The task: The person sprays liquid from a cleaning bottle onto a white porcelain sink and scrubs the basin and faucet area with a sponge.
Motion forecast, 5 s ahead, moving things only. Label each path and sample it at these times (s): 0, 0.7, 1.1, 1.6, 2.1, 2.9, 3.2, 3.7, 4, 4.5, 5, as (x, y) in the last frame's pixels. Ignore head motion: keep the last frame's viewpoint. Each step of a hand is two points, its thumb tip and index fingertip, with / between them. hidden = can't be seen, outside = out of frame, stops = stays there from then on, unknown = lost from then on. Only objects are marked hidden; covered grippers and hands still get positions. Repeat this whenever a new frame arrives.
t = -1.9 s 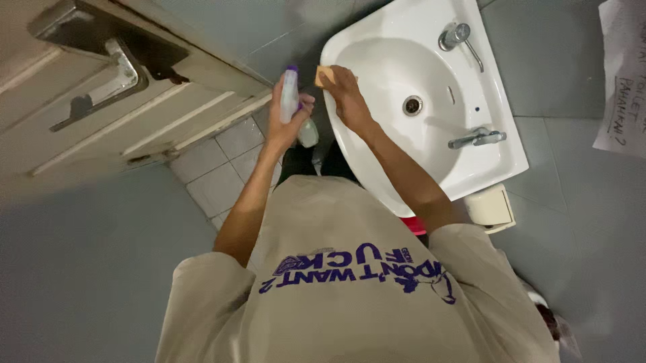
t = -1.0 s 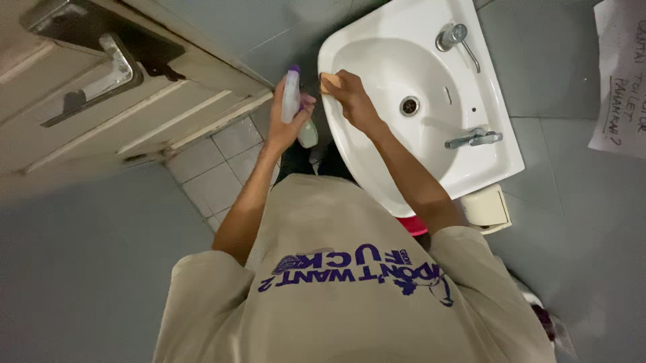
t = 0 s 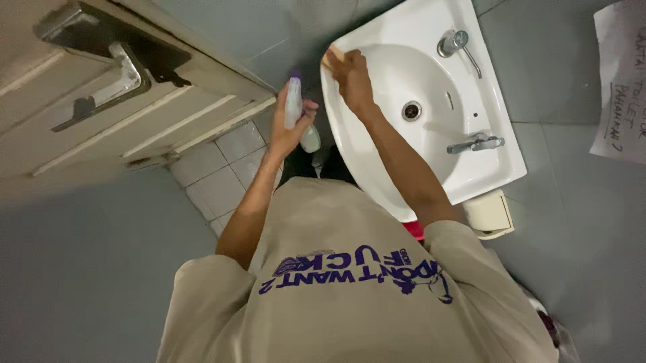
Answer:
orange sponge: (333, 56) (330, 52) (368, 28) (329, 57) (380, 24) (397, 15) (384, 23) (369, 33) (342, 49) (349, 45) (324, 71)
left hand: (310, 117)/(293, 80) (311, 110)/(296, 76) (312, 110)/(296, 75) (314, 107)/(299, 72) (315, 104)/(301, 72) (317, 105)/(303, 69) (314, 106)/(302, 71) (313, 113)/(297, 76) (312, 117)/(298, 80) (312, 123)/(298, 88) (312, 125)/(295, 89)
right hand: (338, 66)/(339, 56) (333, 66)/(327, 45) (366, 41)/(369, 17) (331, 74)/(326, 50) (383, 26)/(383, 30) (390, 21)/(398, 31) (388, 19)/(387, 30) (362, 51)/(372, 26) (339, 68)/(344, 40) (349, 57)/(359, 50) (331, 85)/(319, 66)

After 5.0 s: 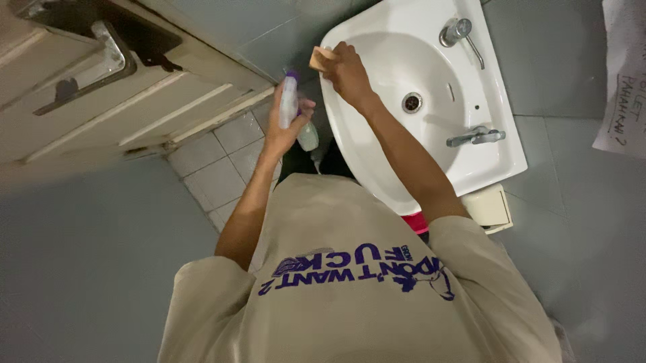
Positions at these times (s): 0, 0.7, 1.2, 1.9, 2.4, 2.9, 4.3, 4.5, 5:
spray bottle with purple nozzle: (298, 111) (300, 112) (299, 115) (301, 117) (301, 116) (307, 111) (319, 99) (320, 99) (326, 95)
orange sponge: (322, 59) (329, 76) (330, 63) (333, 47) (350, 33) (367, 21) (400, 24) (401, 28) (406, 16)
left hand: (308, 115)/(291, 78) (310, 114)/(293, 78) (306, 115)/(295, 84) (312, 113)/(302, 85) (311, 111)/(301, 84) (319, 106)/(309, 81) (330, 94)/(329, 71) (333, 91)/(331, 83) (338, 91)/(336, 67)
right hand: (329, 74)/(317, 55) (333, 91)/(320, 70) (333, 62)/(337, 64) (337, 61)/(330, 37) (349, 42)/(357, 36) (361, 38)/(371, 10) (378, 42)/(410, 13) (375, 62)/(410, 19) (371, 39)/(415, 12)

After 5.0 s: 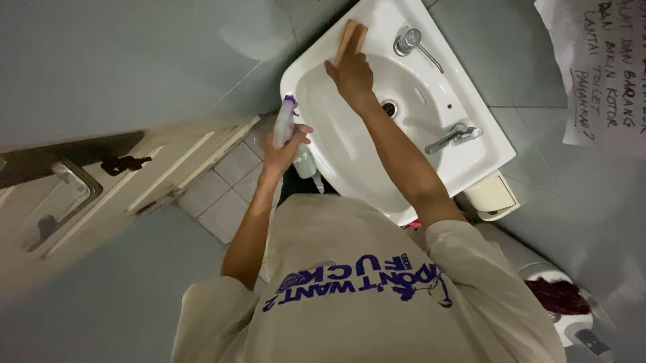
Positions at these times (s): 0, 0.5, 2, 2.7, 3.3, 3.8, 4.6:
orange sponge: (354, 35) (384, 8) (370, 12) (328, 44) (353, 20) (319, 50) (314, 57)
left hand: (303, 130)/(296, 107) (301, 132)/(301, 117) (301, 132)/(298, 112) (303, 131)/(301, 121) (304, 131)/(301, 115) (301, 137)/(294, 112) (298, 140)/(286, 112)
right hand: (327, 64)/(362, 29) (356, 29)/(378, 0) (349, 21)/outside (331, 67)/(336, 37) (354, 39)/(358, 14) (324, 72)/(318, 47) (318, 79)/(315, 53)

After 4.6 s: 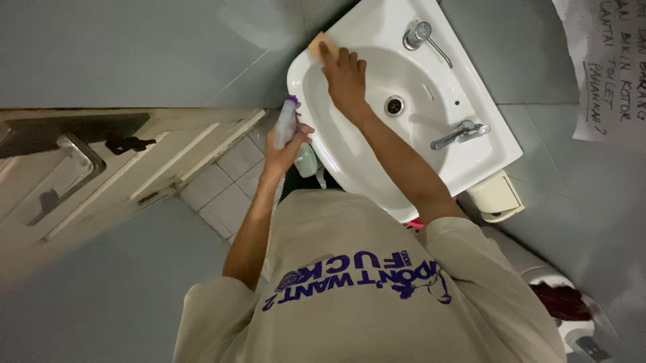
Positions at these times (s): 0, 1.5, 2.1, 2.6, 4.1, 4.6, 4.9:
spray bottle with purple nozzle: (294, 136) (300, 133) (302, 131) (306, 133) (287, 149) (272, 140) (275, 137)
orange sponge: (323, 47) (359, 32) (355, 40) (360, 32) (374, 144) (365, 155) (361, 156)
left hand: (303, 130)/(292, 100) (311, 128)/(306, 106) (315, 125)/(311, 103) (315, 129)/(309, 98) (305, 151)/(309, 135) (282, 145)/(288, 127) (286, 144)/(286, 128)
right hand: (326, 70)/(324, 43) (357, 55)/(361, 25) (350, 63)/(356, 34) (355, 55)/(364, 25) (369, 155)/(380, 145) (360, 165)/(373, 154) (356, 167)/(368, 159)

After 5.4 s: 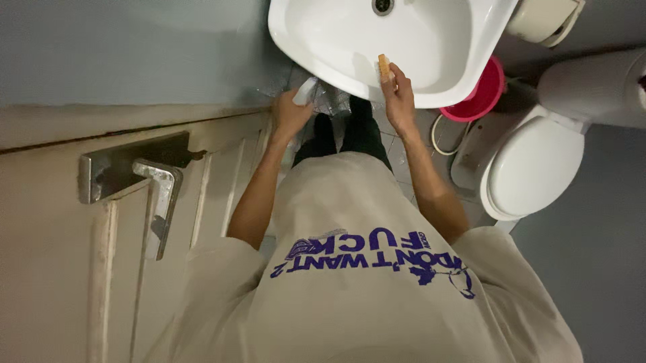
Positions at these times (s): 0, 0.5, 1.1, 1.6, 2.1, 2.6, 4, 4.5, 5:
spray bottle with purple nozzle: (300, 103) (315, 106) (326, 110) (292, 104) (284, 108) (287, 100) (305, 113) (299, 113) (286, 108)
orange sponge: (384, 68) (389, 69) (384, 79) (348, 78) (309, 56) (329, 64) (343, 70) (345, 78) (334, 83)
left hand: (311, 103)/(306, 94) (328, 105)/(326, 96) (338, 113)/(338, 98) (304, 99)/(305, 83) (297, 100)/(298, 89) (301, 95)/(301, 83) (318, 98)/(316, 89) (312, 100)/(310, 92) (301, 96)/(299, 84)
right hand: (384, 78)/(392, 64) (389, 80)/(397, 66) (381, 94)/(391, 73) (354, 96)/(343, 71) (316, 74)/(303, 45) (333, 82)/(325, 53) (352, 90)/(340, 61) (347, 98)/(338, 72) (336, 99)/(324, 77)

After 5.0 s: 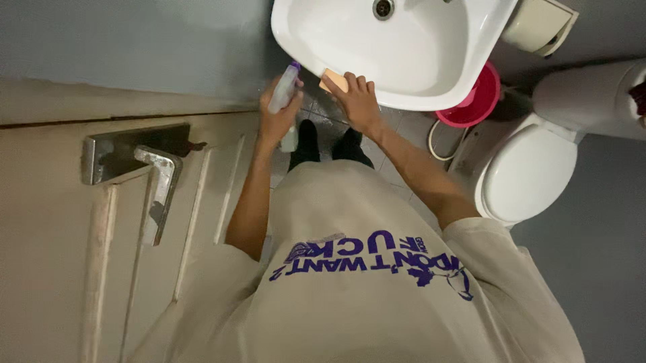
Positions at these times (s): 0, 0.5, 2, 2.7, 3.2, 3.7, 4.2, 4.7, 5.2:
spray bottle with purple nozzle: (286, 104) (280, 99) (277, 96) (271, 102) (271, 105) (274, 103) (277, 101) stops
orange sponge: (334, 82) (306, 54) (331, 63) (324, 57) (303, 49) (320, 55) (324, 64) (315, 60) (329, 60)
left hand: (301, 92)/(299, 80) (294, 89)/(293, 78) (293, 86)/(292, 76) (287, 93)/(286, 82) (288, 97)/(288, 87) (290, 96)/(291, 86) (294, 92)/(294, 84) stops
right hand: (335, 98)/(324, 76) (307, 72)/(296, 47) (322, 80)/(338, 50) (315, 74)/(331, 46) (299, 76)/(309, 38) (309, 78)/(326, 46) (312, 90)/(331, 52) (308, 89)/(320, 50) (321, 77)/(330, 49)

